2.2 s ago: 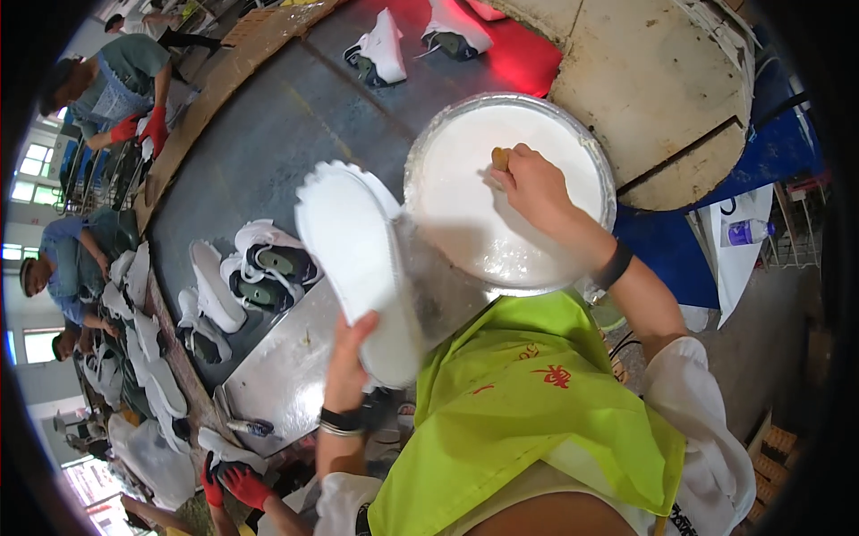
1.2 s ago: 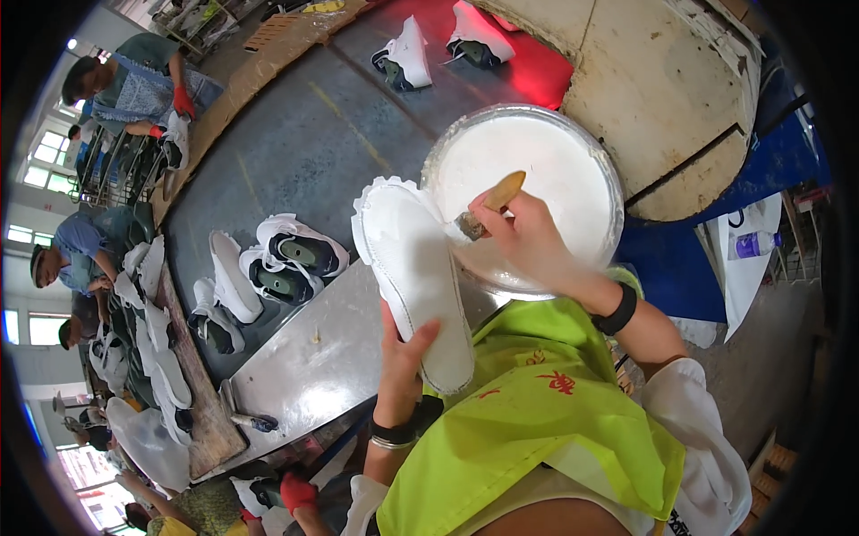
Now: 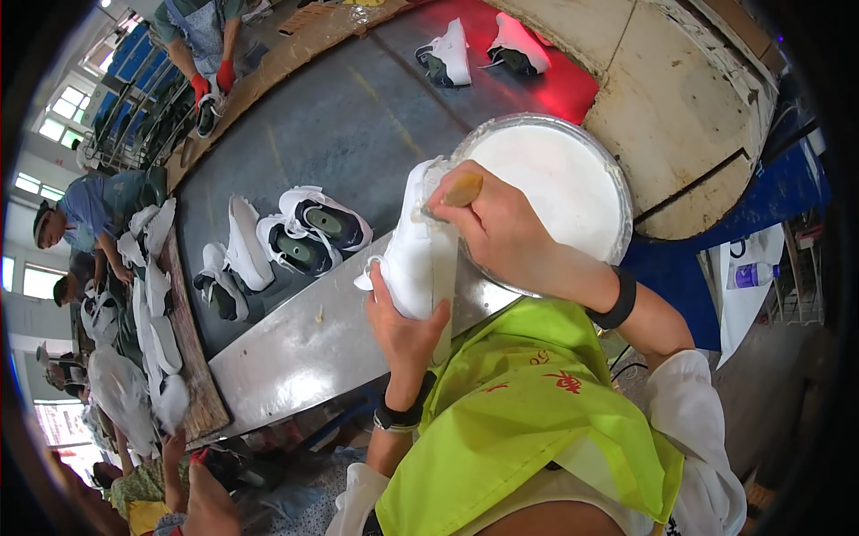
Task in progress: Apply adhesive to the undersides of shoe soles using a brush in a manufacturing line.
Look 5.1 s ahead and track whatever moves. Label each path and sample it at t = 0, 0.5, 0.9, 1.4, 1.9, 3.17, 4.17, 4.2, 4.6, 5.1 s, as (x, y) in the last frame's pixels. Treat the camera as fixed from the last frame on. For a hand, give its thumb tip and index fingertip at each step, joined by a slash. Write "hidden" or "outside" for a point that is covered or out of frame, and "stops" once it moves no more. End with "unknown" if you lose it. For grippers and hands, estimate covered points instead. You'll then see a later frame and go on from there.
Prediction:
wooden-handled glue brush: (454, 194) (451, 203) (533, 167) (525, 162) (520, 190) (582, 129) (572, 127) (571, 126) (537, 115) (556, 112)
white sneaker: (419, 255) (416, 256) (408, 260) (427, 255) (417, 250) (408, 80) (420, 57) stops
white sneaker: (325, 218) (325, 218) (325, 218) (325, 218) (325, 218) (325, 218) (325, 218) (325, 218) (316, 174) (320, 164)
left hand: (443, 303)/(376, 262) (441, 305)/(373, 259) (426, 306)/(400, 270) (427, 300)/(429, 280) (414, 288)/(420, 274) (430, 78)/(387, 82) (333, 203)/(305, 167) (331, 198)/(293, 171) (334, 166)/(299, 150) (319, 153)/(276, 160)
right hand: (446, 201)/(445, 191) (447, 212)/(447, 201) (522, 176)/(531, 172) (517, 164)/(513, 160) (509, 182)/(505, 176) (582, 127)/(578, 122) (563, 125)/(554, 119) (562, 125)/(553, 119) (525, 116)/(517, 112) (547, 109)/(539, 107)

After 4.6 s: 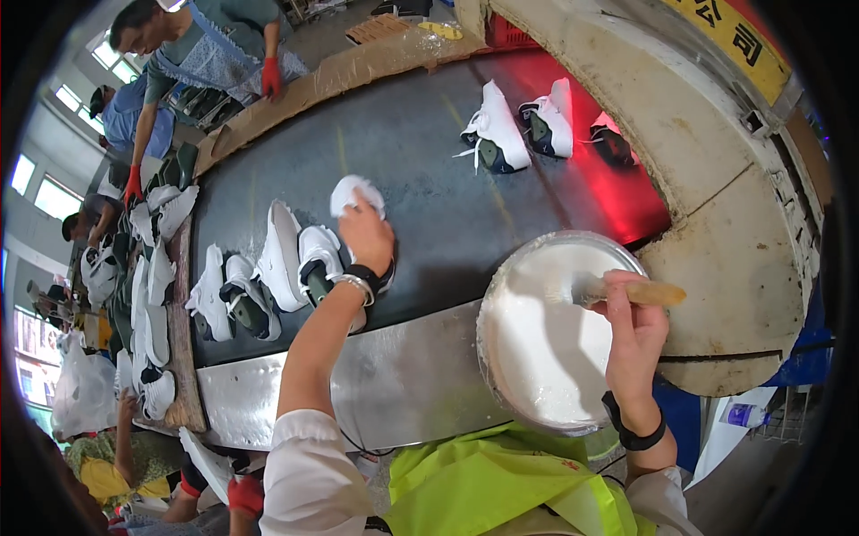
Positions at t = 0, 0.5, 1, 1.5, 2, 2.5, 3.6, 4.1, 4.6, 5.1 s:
wooden-handled glue brush: (625, 291) (643, 292) (581, 306) (581, 304) (564, 300) (529, 363) (535, 353) (565, 332) (563, 305) (555, 297)
white sneaker: (362, 228) (368, 214) (385, 335) (442, 375) (447, 380) (448, 372) (443, 380) (399, 376) (425, 366) (425, 368)
left hand: (383, 222)/(350, 194) (370, 202)/(321, 192) (364, 361)/(386, 338) (415, 393)/(450, 390) (416, 384)/(451, 379) (409, 376)/(450, 369) (398, 384)/(430, 375) (400, 405)/(424, 391) (400, 390)/(426, 385) (382, 379)/(421, 372)
right hand: (614, 290)/(607, 277) (636, 288)/(628, 278) (577, 309)/(579, 307) (574, 305)/(569, 299) (558, 294)/(548, 294) (519, 361)/(514, 348) (515, 366)/(514, 359) (556, 340)/(554, 336) (556, 316)/(548, 310) (544, 298)/(534, 294)

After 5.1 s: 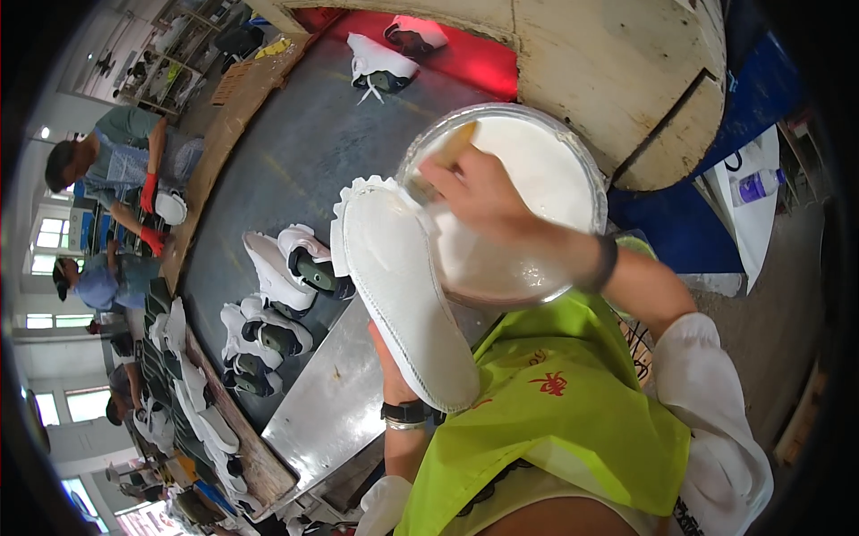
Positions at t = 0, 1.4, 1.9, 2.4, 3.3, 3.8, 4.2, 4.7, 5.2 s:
wooden-handled glue brush: (439, 163) (505, 133) (494, 151) (461, 180) (383, 178) (385, 167) (404, 196) (364, 226) (326, 226)
white sneaker: (403, 291) (353, 69) stops
white sneaker: (313, 261) (313, 261) (290, 227) (361, 317) (395, 312) (370, 314) (370, 321) (381, 327) (382, 337)
left hand: (374, 319)/(409, 297) (307, 227)/(299, 245) (298, 219)/(303, 235) (349, 350)/(375, 324) (358, 326)/(405, 302) (339, 331)/(377, 299) (339, 336)/(377, 304) (339, 340)/(379, 308) (346, 349)/(379, 319)
right hand: (423, 169)/(425, 173) (498, 131)/(489, 133) (485, 153)/(477, 151) (458, 185)/(470, 181) (374, 187)/(376, 187) (389, 180)/(391, 177) (397, 217)/(399, 210) (356, 251)/(364, 252) (323, 239)/(335, 234)

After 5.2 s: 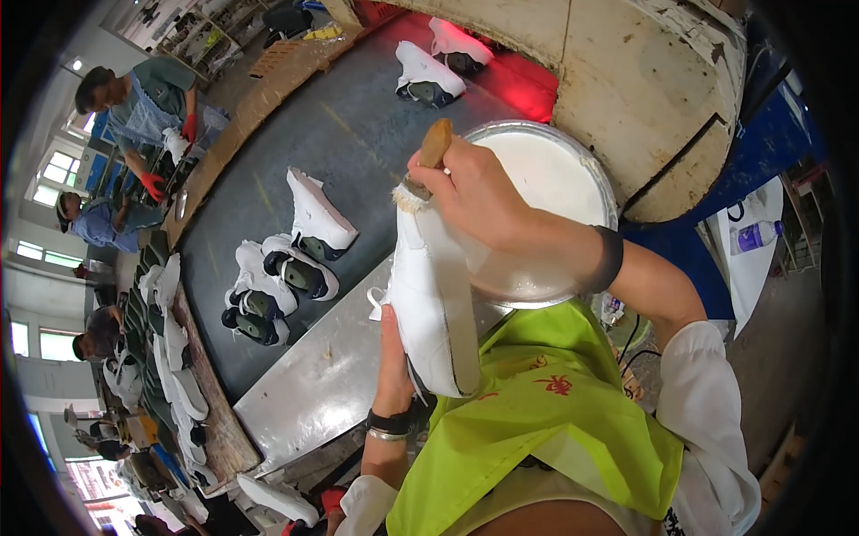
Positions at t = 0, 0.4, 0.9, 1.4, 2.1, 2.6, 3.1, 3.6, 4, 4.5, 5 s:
wooden-handled glue brush: (425, 163) (451, 171) (441, 155) (435, 191) (431, 270) (580, 144) (555, 131) (541, 153) (494, 182) (477, 176) (423, 188)
white sneaker: (431, 288) (428, 287) (411, 280) (393, 273) (410, 290) (346, 125) (408, 90) stops
white sneaker: (319, 214) (319, 214) (319, 214) (319, 214) (319, 214) (319, 214) (319, 214) (313, 183) (333, 265) (392, 318) (385, 312)
right hand: (423, 172)/(428, 174) (444, 187)/(450, 188) (439, 168)/(439, 172) (449, 217)/(414, 179) (457, 280)/(403, 244) (558, 158)/(554, 134) (555, 137)/(547, 130) (531, 161)/(530, 159) (491, 183)/(492, 181) (470, 175)/(468, 172) (414, 190)/(416, 191)

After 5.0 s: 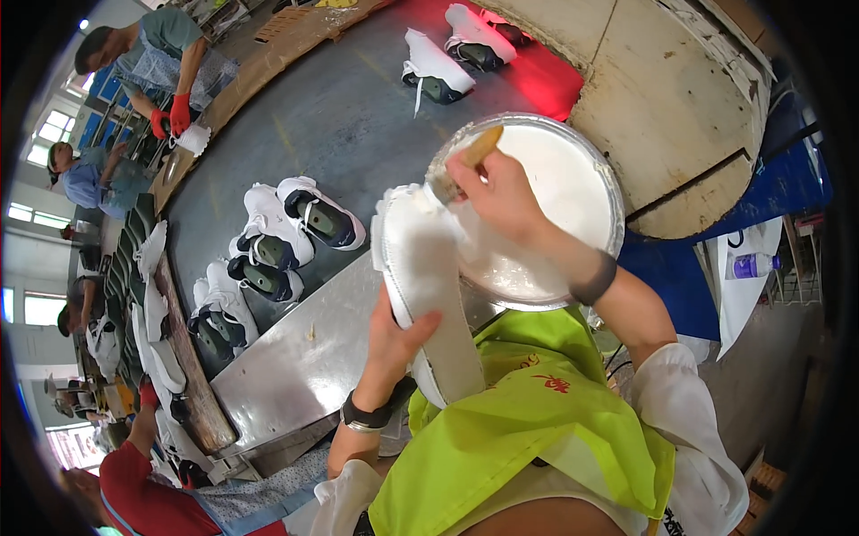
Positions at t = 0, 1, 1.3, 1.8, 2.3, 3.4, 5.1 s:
wooden-handled glue brush: (463, 166) (524, 204) (500, 198) (537, 190) (560, 189) (456, 224) (554, 131)
white sneaker: (427, 292) (442, 253) (438, 267) (441, 275) (476, 254) (417, 277) (385, 74)
left hand: (438, 314)/(417, 269) (417, 280)/(412, 253) (411, 290)/(408, 261) (410, 286)/(410, 261) (438, 273)/(434, 245) (434, 297)/(386, 238) (374, 50)/(372, 61)
right hand: (455, 167)/(454, 168) (504, 196)/(506, 182) (497, 193)/(493, 187) (533, 191)/(538, 192) (550, 189)/(542, 182) (446, 232)/(446, 225) (539, 128)/(535, 123)

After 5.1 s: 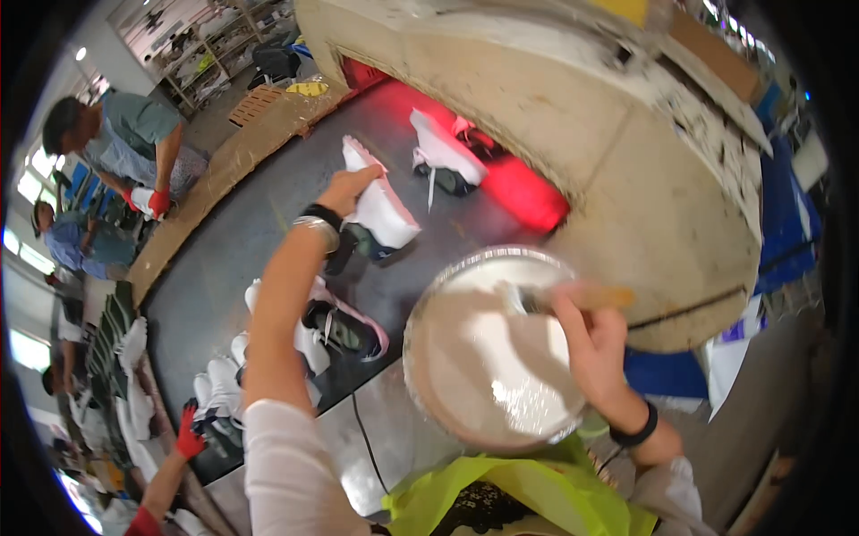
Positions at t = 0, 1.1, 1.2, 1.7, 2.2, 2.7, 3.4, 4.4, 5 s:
wooden-handled glue brush: (564, 299) (559, 316) (559, 317) (556, 332) (499, 324) (450, 390) (462, 354) (445, 436) (500, 342)
white sneaker: (377, 201) (406, 175) stops
white sneaker: (346, 322) (322, 263) (328, 259) (335, 335) (396, 456) (429, 468) (401, 469) (405, 472) (373, 461)
left hand: (364, 170)/(361, 177) (345, 260)/(325, 254) (350, 260)/(314, 251) (306, 337)/(341, 320) (348, 465)/(385, 438) (383, 452)/(430, 439) (351, 453)/(395, 431) (358, 463)/(382, 439) (335, 449)/(367, 425)

